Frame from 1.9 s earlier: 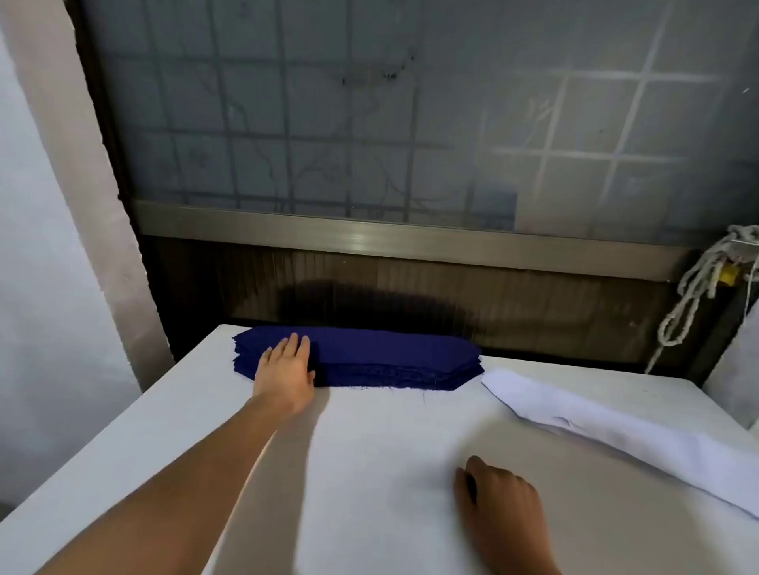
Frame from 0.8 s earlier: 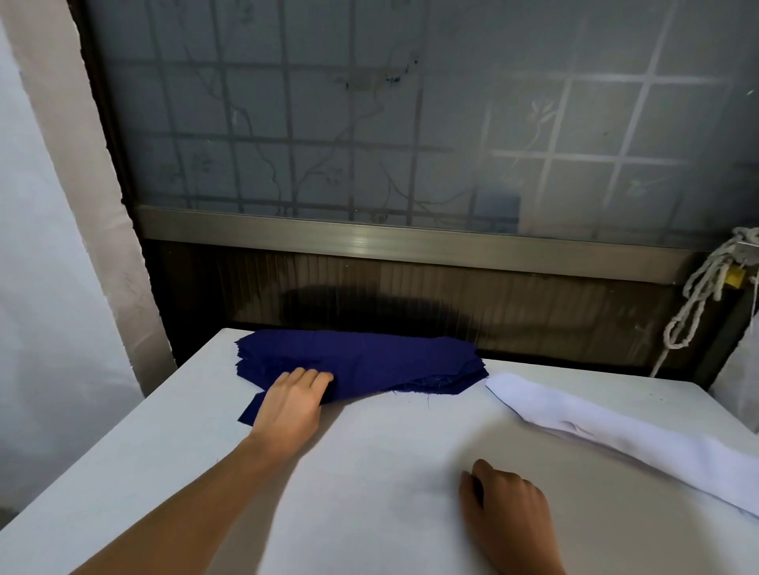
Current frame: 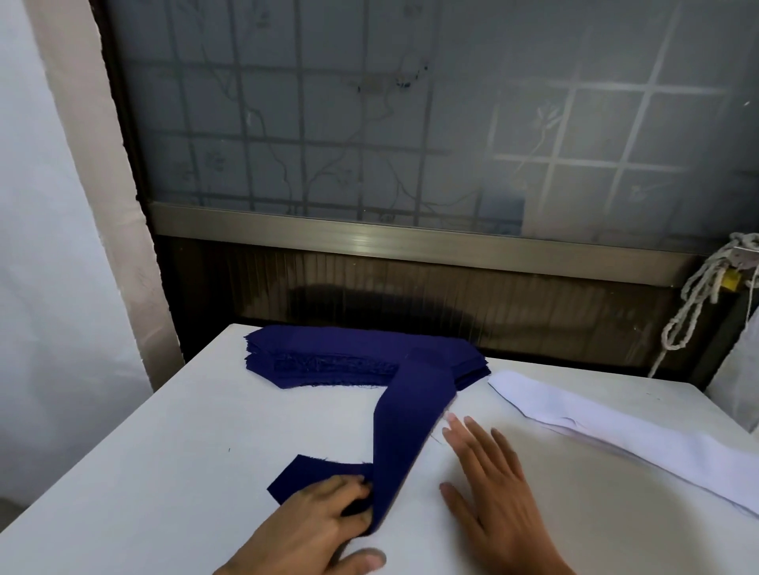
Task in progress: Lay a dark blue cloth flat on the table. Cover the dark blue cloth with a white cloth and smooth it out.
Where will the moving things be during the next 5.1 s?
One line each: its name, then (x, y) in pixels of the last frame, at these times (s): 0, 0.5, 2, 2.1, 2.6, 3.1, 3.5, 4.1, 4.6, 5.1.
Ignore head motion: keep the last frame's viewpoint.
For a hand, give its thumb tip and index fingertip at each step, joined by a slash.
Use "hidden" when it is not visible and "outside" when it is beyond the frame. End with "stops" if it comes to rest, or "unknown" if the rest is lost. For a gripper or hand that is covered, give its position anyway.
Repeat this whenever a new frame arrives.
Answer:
dark blue cloth strip: (397, 441) (394, 460) (409, 465) stops
thin white cloth strip: (638, 435) (638, 435) (638, 435) (638, 435) (664, 440) (657, 438) (658, 435) (527, 500) (486, 491) (485, 492)
left hand: (381, 562)/(379, 545) (359, 511)/(356, 471) (340, 446)/(314, 400) (341, 446)/(317, 406) (334, 454)/(322, 433) (332, 457)/(319, 447) (332, 457)/(322, 444) (337, 441)/(334, 444) (364, 460)/(360, 446) (330, 434)/(342, 436)
right hand: (444, 481)/(441, 434) (452, 474)/(460, 477) (587, 416)/(584, 412) (574, 390)/(568, 390) (542, 399)/(534, 403) (552, 393)/(546, 398) (584, 369)/(576, 368) (411, 442)/(411, 447) (394, 481)/(392, 479) (414, 470)/(408, 433)

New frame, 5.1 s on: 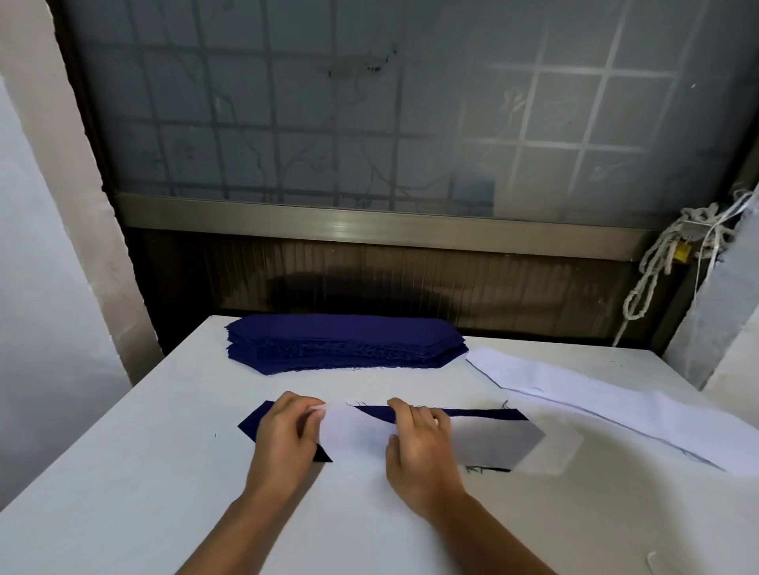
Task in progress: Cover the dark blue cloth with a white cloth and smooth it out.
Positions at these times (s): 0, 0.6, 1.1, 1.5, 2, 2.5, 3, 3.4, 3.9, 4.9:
thin white cloth strip: (457, 441) (409, 437) (404, 430) (412, 429) (408, 427) (418, 429) stops
left hand: (315, 413)/(327, 414) (286, 412)/(291, 415) (279, 412)/(282, 416) (291, 406)/(287, 418) (282, 404)/(286, 410) (290, 404)/(294, 413) (286, 402)/(290, 405) (288, 405)/(290, 409) (292, 413)/(282, 419) (288, 412)/(282, 427)
right hand: (397, 442)/(390, 408) (531, 458)/(525, 430) (534, 446)/(524, 419) (549, 439)/(546, 410) (543, 435)/(539, 408) (557, 433)/(556, 405) (547, 423)/(549, 401) (557, 436)/(558, 414) (564, 444)/(567, 420) (525, 368)/(514, 374)

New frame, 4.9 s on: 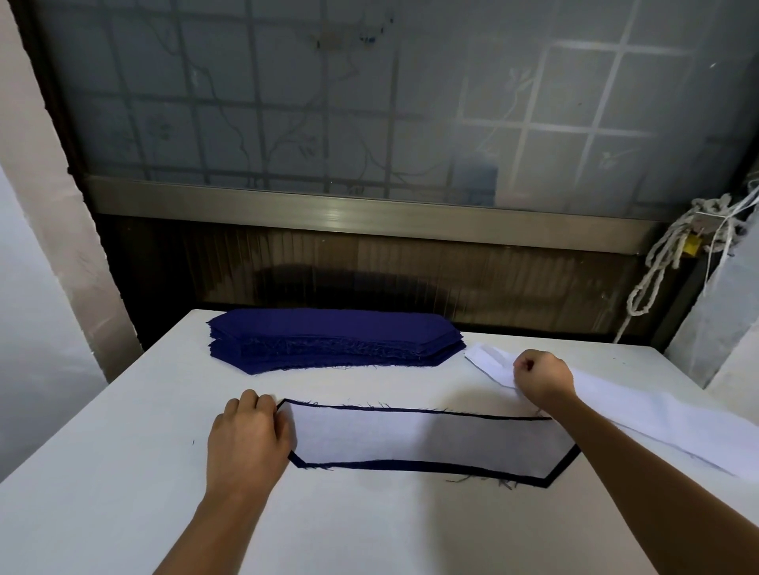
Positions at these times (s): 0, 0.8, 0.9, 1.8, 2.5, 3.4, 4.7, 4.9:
thin white cloth strip: (619, 403) (584, 405) (534, 416) (469, 443) (456, 441) (457, 443) (418, 438) (418, 437)
left hand: (274, 416)/(267, 432) (284, 410)/(286, 412) (287, 407)/(289, 417) (338, 425)/(323, 440) (316, 420)/(315, 430) (303, 422)/(314, 412) (276, 414)/(279, 431) (274, 412)/(276, 429)
right hand: (526, 367)/(515, 373) (471, 365)/(466, 370) (436, 382)/(433, 389) (366, 434)/(361, 403) (391, 435)/(389, 428) (380, 437)/(378, 417) (560, 431)/(562, 414) (556, 433)/(558, 420)

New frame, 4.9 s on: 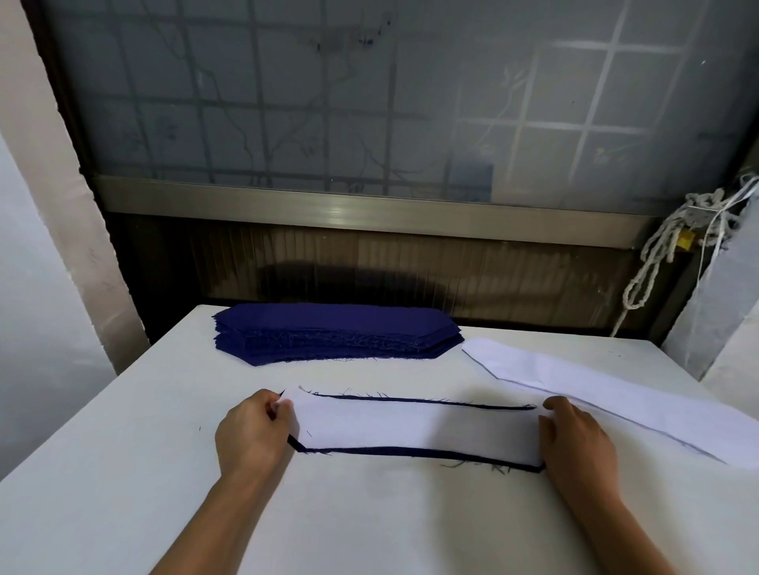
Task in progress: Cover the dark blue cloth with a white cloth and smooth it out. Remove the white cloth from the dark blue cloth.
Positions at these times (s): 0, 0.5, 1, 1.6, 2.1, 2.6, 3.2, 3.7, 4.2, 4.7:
dark blue cloth strip: (338, 319) (338, 319) (338, 319) (340, 319) (344, 316) (345, 316) (345, 317) (352, 315) (360, 346) (374, 398)
left hand: (277, 400)/(278, 417) (279, 411)/(272, 389) (289, 332)/(276, 317) (280, 318)/(273, 320) (267, 325)/(249, 325) (280, 316)/(277, 338) (276, 319)/(262, 309) (298, 328)/(294, 324) (320, 416)/(339, 384) (295, 375)/(303, 381)
right hand: (549, 421)/(552, 409) (550, 431)/(560, 417) (543, 429)/(556, 421) (542, 431)/(555, 423) (542, 432)/(553, 425) (540, 430)/(551, 427) (540, 429)/(550, 425) (542, 435)/(553, 426) (451, 424)/(453, 385) (401, 396)/(392, 398)

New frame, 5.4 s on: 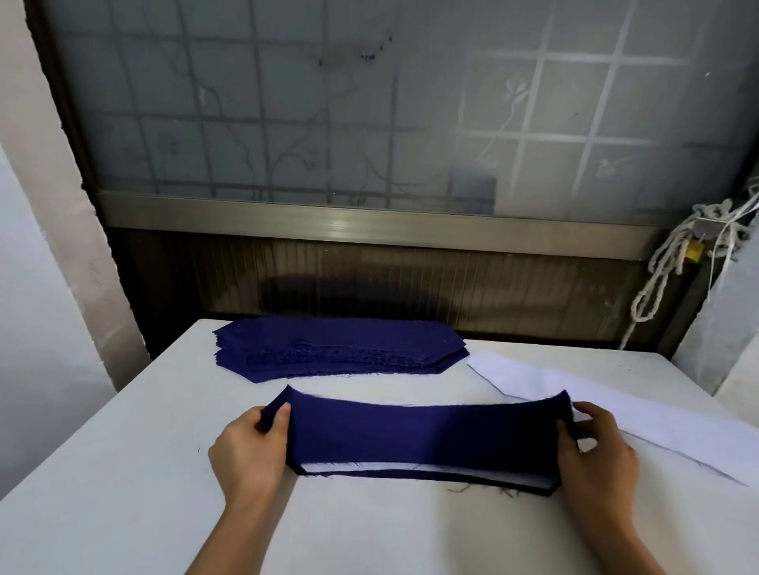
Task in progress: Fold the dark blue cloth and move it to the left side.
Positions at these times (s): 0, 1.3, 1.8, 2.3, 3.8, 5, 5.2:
dark blue cloth strip: (421, 435) (417, 450) (417, 450) (417, 450) (269, 497) (194, 503) (208, 466)
dark blue cloth strip: (339, 333) (339, 333) (359, 324) (349, 331) (346, 346) stops
left hand: (279, 406)/(278, 436) (315, 370)/(336, 323) (316, 357)/(335, 336) (319, 364)/(335, 334) (227, 439)/(205, 467) (226, 410)/(182, 394) (244, 361)/(222, 349)
right hand: (561, 426)/(572, 406) (546, 446)/(562, 424) (543, 443)/(555, 436) (541, 452)/(551, 448) (542, 465)/(544, 471) (541, 467)/(542, 464) (540, 465)/(542, 463)

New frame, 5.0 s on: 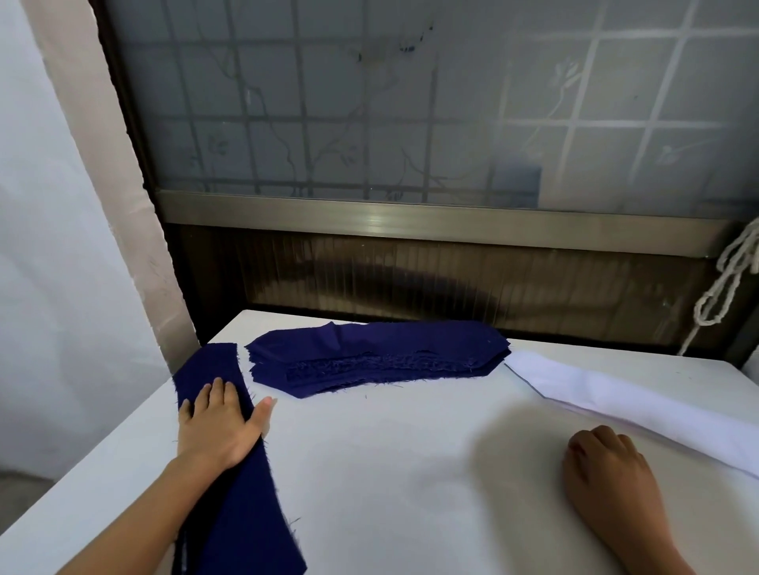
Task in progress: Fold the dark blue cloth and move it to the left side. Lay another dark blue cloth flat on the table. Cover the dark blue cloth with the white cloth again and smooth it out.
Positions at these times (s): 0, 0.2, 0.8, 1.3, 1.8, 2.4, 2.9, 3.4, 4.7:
dark blue cloth strip: (237, 480) (249, 446) stops
dark blue cloth strip: (379, 340) (379, 340) (384, 340) (385, 339) (399, 345) (409, 371) (443, 434) (448, 435) (473, 452)
left hand: (266, 396)/(228, 379) (284, 350)/(263, 338) (298, 350)/(295, 354) (308, 344)/(301, 342) (369, 382)/(364, 395) (394, 430)/(404, 425) (349, 385)/(354, 392) (322, 387)/(321, 388) (354, 404)/(357, 400)
right hand: (584, 475)/(585, 472) (582, 473)/(585, 471) (581, 470)/(584, 469) (582, 471)/(583, 468) (580, 471)/(583, 471) (487, 466)/(479, 401) (491, 459)/(473, 431) (588, 440)/(607, 416) (548, 376)/(554, 375)

